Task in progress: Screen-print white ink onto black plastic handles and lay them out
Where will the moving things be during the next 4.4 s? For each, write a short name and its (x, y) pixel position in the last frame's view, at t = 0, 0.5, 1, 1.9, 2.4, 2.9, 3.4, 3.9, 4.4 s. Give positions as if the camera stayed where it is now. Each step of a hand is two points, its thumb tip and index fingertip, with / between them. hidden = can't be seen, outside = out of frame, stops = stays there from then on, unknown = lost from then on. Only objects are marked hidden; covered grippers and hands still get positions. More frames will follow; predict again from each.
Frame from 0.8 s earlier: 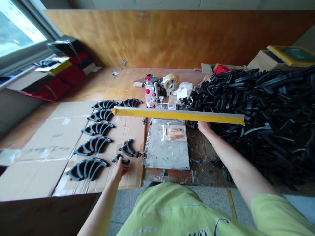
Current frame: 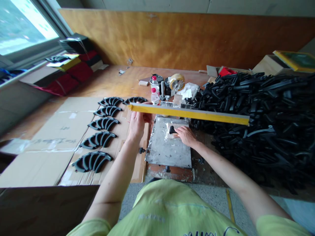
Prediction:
screen-printing frame with green mesh: (187, 113) (174, 143) (174, 143) (189, 112) (182, 113) (182, 113) (187, 108) (174, 142) (174, 142)
small wooden squeegee: (177, 100) (174, 115) (171, 127) (177, 100) (177, 100) (177, 100) (177, 100) (177, 100) (172, 133)
curved black plastic handle: (176, 130) hidden hidden (177, 131) (150, 149) (126, 154) stops
curved black plastic handle: hidden hidden hidden hidden hidden (209, 130) (176, 131) hidden hidden
left hand: (141, 105)/(151, 108) (153, 143)/(151, 138) (153, 143)/(152, 139) (144, 105)/(150, 104) (150, 147)/(156, 151) (127, 153)/(130, 161) (143, 103)/(151, 106) (152, 144)/(150, 137) (153, 145)/(151, 139)
right hand: (180, 134)/(176, 129) (175, 118)/(174, 114) (175, 130)/(174, 131) (190, 123)/(190, 120) (173, 141)/(170, 140) (208, 128)/(209, 127) (178, 133)/(174, 130) (184, 115)/(184, 105) (176, 132)/(174, 134)

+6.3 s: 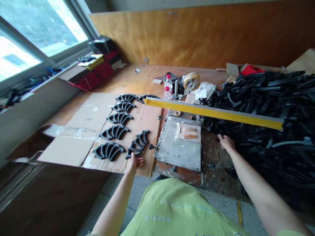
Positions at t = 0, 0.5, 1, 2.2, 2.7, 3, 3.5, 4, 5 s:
screen-printing frame with green mesh: (209, 113) (209, 113) (189, 136) (184, 143) (207, 112) (208, 108) stops
small wooden squeegee: (190, 99) (190, 99) (190, 99) (183, 124) (190, 100) stops
curved black plastic handle: (138, 144) (138, 144) (138, 144) (138, 144) (138, 144) (138, 144) (138, 144) (138, 145) (140, 137)
curved black plastic handle: (135, 148) (135, 148) (135, 148) (135, 148) (135, 148) (135, 148) (135, 148) (135, 149) (136, 140)
curved black plastic handle: (133, 154) (130, 154) (130, 154) (130, 154) (130, 154) (130, 154) (130, 154) (128, 153) (129, 144)
curved black plastic handle: hidden (186, 130) hidden hidden (188, 131) (186, 131) (131, 164) (124, 164) (126, 164)
bunch of nested black plastic handles: (139, 144) (139, 144) (139, 144) (139, 144) (139, 144) (139, 144) (135, 144) (134, 145) (133, 135)
left hand: (134, 154)/(141, 156) (147, 128)/(150, 132) (155, 122)/(163, 124) (162, 142)/(161, 137) (156, 104)/(164, 107) (166, 127)/(170, 128) (130, 160)/(137, 165) (135, 153)/(134, 151) (140, 143)/(138, 142)
right hand: (218, 136)/(220, 139) (191, 133)/(188, 132) unknown

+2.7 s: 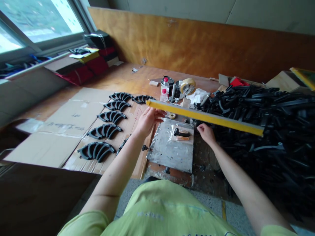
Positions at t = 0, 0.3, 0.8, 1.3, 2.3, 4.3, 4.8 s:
curved black plastic handle: (130, 144) (130, 144) (130, 144) (129, 145) (132, 136) hidden hidden
curved black plastic handle: (127, 148) (127, 148) (127, 148) (126, 149) (128, 139) hidden hidden
curved black plastic handle: (122, 154) (122, 154) (122, 154) (119, 153) (121, 144) hidden hidden
curved black plastic handle: (182, 134) (180, 133) (122, 164) (114, 165) (116, 165) hidden (134, 146)
bunch of nested black plastic handles: (130, 145) (130, 145) (121, 144) (119, 144) (124, 133) (141, 109) (141, 109)
left hand: (156, 104)/(162, 108) (163, 128)/(167, 129) (122, 160)/(129, 166) (127, 154)/(126, 152) (133, 144)/(131, 142) unknown
right hand: (197, 128)/(197, 125) (184, 136)/(182, 134) (139, 143)/(138, 141) (135, 140)/(138, 138) (138, 138)/(139, 136) (213, 144)/(209, 142) (244, 141)/(243, 139)

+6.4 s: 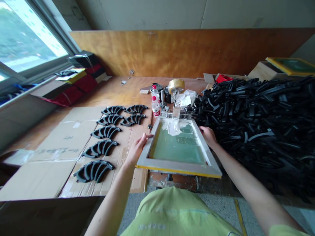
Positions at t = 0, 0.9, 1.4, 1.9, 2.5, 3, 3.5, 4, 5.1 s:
screen-printing frame with green mesh: (177, 144) (174, 148) (175, 148) (187, 127) (190, 115) (190, 115) (189, 116) hidden (176, 149)
small wooden squeegee: (176, 113) (171, 136) (173, 137) (175, 107) (175, 107) (175, 107) (175, 107) (175, 107) (174, 115)
curved black plastic handle: hidden hidden hidden (176, 136) (132, 157) (131, 158) (130, 160) stops
curved black plastic handle: hidden hidden hidden hidden (199, 144) (183, 135) (176, 137) hidden hidden
left hand: (147, 135)/(153, 135) (155, 149)/(154, 145) (154, 148)/(154, 145) (143, 117)/(152, 118) (135, 155)/(139, 164) unknown

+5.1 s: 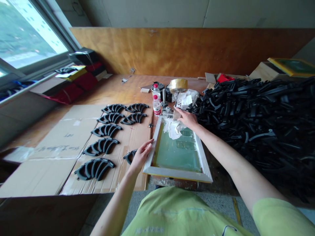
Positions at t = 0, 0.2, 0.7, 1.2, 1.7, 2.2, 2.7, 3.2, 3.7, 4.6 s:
screen-printing frame with green mesh: (177, 148) (183, 134) (185, 116) (185, 116) (189, 114) (176, 146) (176, 147) (176, 148) (193, 114) (193, 115)
small wooden squeegee: (177, 115) (179, 107) (179, 107) (179, 107) (179, 107) (177, 117) (175, 138) (173, 128) (179, 107) (179, 107)
curved black plastic handle: hidden hidden (165, 149) (127, 165) stops
curved black plastic handle: hidden hidden hidden (210, 137) (178, 137) hidden hidden hidden (178, 137) (121, 173)
left hand: (152, 145)/(154, 141) (146, 126)/(152, 125) (165, 147)/(170, 151) (130, 164)/(131, 176) (144, 113)/(152, 112) (155, 149)/(152, 143) (155, 150)/(153, 145) (155, 149)/(153, 144) (144, 112)/(154, 113) (124, 171)/(128, 179)
right hand: (180, 118)/(178, 109) (198, 115)/(196, 113) (172, 150)/(170, 149) (209, 139)/(207, 139) (178, 138)/(174, 136) (183, 121)/(183, 112) (177, 136)/(177, 137) (176, 130)/(173, 126) unknown

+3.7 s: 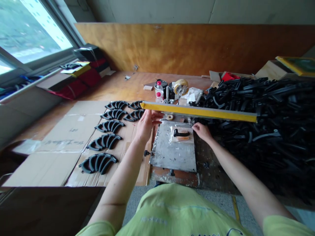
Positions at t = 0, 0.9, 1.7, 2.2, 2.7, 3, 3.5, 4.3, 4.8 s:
screen-printing frame with green mesh: (197, 111) (196, 113) (190, 124) (178, 145) (178, 145) (178, 145) (196, 111) (201, 113) (201, 113)
small wooden squeegee: (183, 102) (183, 102) (183, 102) (181, 120) (178, 130) (179, 123) (186, 104) stops
curved black plastic handle: (181, 134) (124, 167) stops
curved black plastic handle: hidden (212, 137) (182, 134) (182, 134) (182, 134) (182, 134) (182, 134) (125, 177) (124, 174)
left hand: (149, 108)/(158, 110) (126, 166)/(131, 174) (146, 112)/(158, 115) (158, 146)/(157, 141) (158, 146)/(158, 143) (158, 145)/(157, 142) (149, 106)/(159, 108) (124, 174)/(133, 172) (127, 170)/(130, 180)

